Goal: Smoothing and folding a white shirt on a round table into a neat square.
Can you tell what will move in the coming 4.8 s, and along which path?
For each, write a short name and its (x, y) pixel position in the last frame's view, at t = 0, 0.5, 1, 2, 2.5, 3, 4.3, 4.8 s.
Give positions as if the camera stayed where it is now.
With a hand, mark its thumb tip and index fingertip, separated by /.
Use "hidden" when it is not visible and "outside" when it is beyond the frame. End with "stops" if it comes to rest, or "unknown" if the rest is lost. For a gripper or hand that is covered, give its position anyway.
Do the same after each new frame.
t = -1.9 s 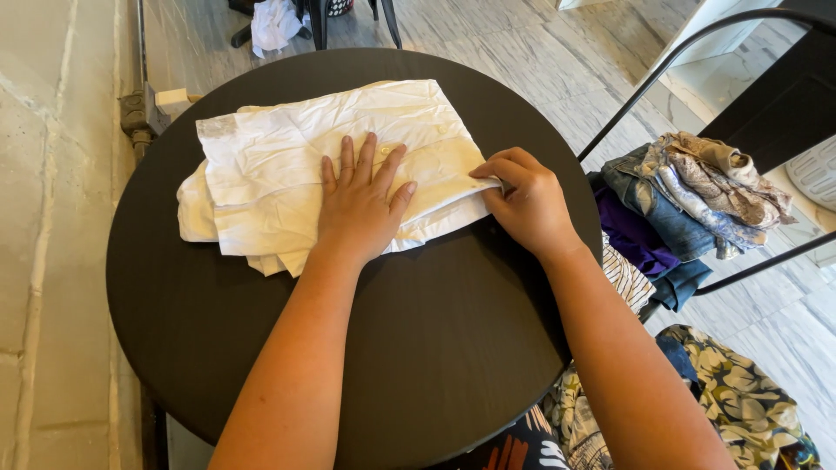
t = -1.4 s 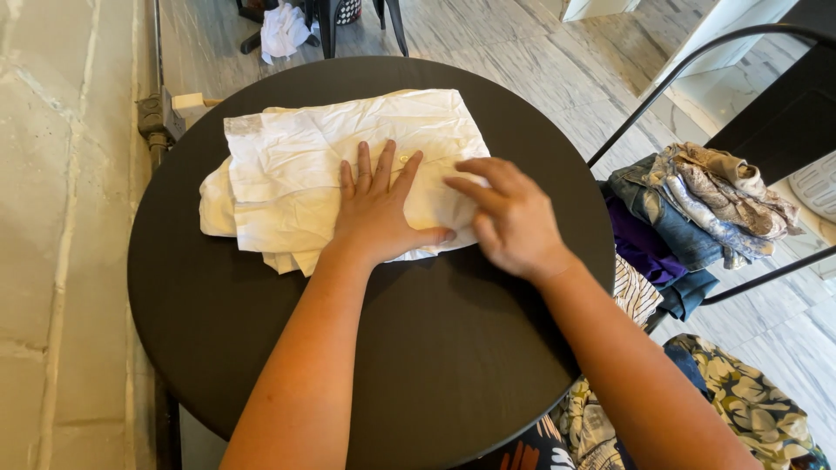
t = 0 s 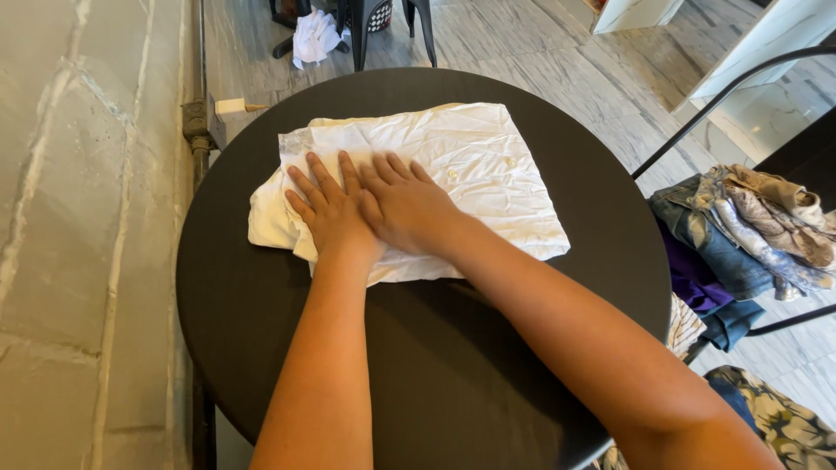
left hand: (368, 188)/(341, 153) (375, 187)/(340, 161) (374, 186)/(337, 157) (375, 182)/(344, 161) (378, 190)/(346, 167) (360, 173)/(356, 141) (367, 177)/(354, 144) (350, 159)/(341, 140)
right hand: (365, 197)/(361, 167) (430, 132)/(461, 118) (502, 125)/(494, 110) (448, 250)/(440, 202) (504, 235)/(533, 201) (392, 214)/(380, 171) (514, 137)/(515, 115) (386, 240)/(372, 197)

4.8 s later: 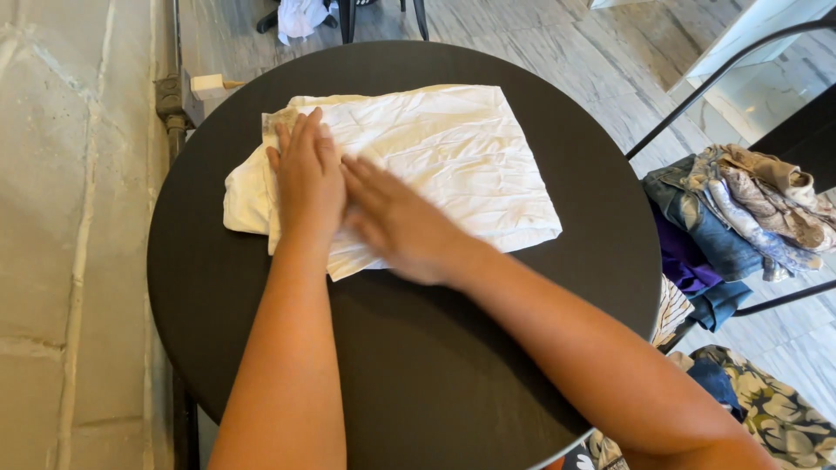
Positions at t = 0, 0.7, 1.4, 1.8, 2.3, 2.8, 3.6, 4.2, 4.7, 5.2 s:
white button-up shirt: (396, 176) (398, 167) (432, 159) (432, 139) (444, 136) (438, 136) (434, 149) (431, 166) (439, 155) (447, 114)
left hand: (328, 131)/(320, 111) (341, 162)/(314, 138) (349, 188)/(350, 168) (330, 172)/(373, 154) (358, 205)/(376, 112) (377, 170)/(360, 153) (387, 143)/(353, 168) (390, 171)/(362, 144) (385, 146)/(365, 140) (368, 142)/(360, 122)
right hand: (366, 216)/(352, 172) (439, 225)/(410, 207) (409, 269)/(382, 219) (427, 208)/(389, 197) (470, 176)/(435, 158) (502, 192)/(473, 131) (479, 142)/(483, 163) (481, 169)/(483, 177) (493, 194)/(481, 165) (492, 148)/(510, 115)

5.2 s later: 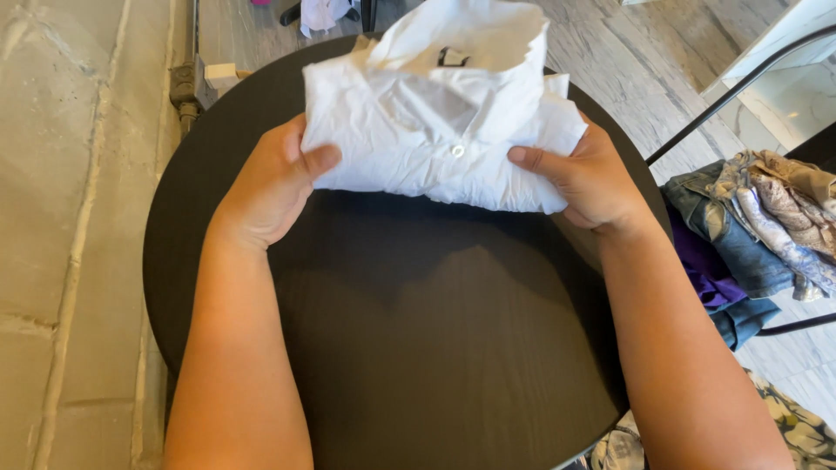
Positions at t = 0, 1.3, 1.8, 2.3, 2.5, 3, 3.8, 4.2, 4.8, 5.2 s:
white button-up shirt: (444, 117) (422, 159) (433, 168) (429, 173) (429, 174) (425, 171) (432, 175) (435, 183) (425, 183) (434, 185)
left hand: (356, 146)/(352, 124) (362, 155)/(342, 174) (371, 169)/(342, 179) (401, 150)/(368, 115) (402, 155)/(352, 109) (404, 155)/(343, 108) (416, 162)/(368, 116) (420, 169)/(376, 114) (415, 176)/(377, 127) (411, 168)/(366, 130)
right hand: (492, 155)/(514, 120) (512, 166)/(535, 105) (422, 184)/(454, 139) (435, 166)/(472, 128) (463, 149)/(502, 124) (449, 114)/(426, 84) (447, 116)/(427, 132) (450, 139)/(444, 153) (379, 102)/(401, 112) (387, 77)/(397, 84)

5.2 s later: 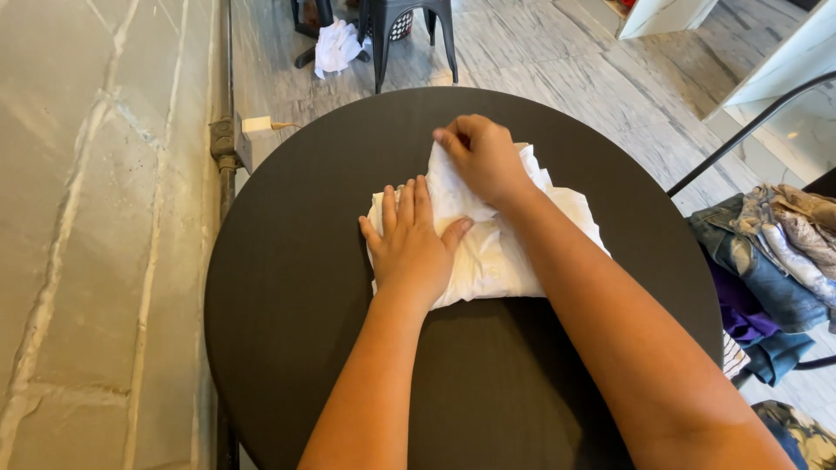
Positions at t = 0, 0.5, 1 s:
left hand: (465, 219)/(419, 182) (435, 220)/(412, 160) (474, 218)/(452, 185)
right hand: (438, 135)/(445, 139) (456, 223)/(444, 180) (484, 204)/(479, 168)

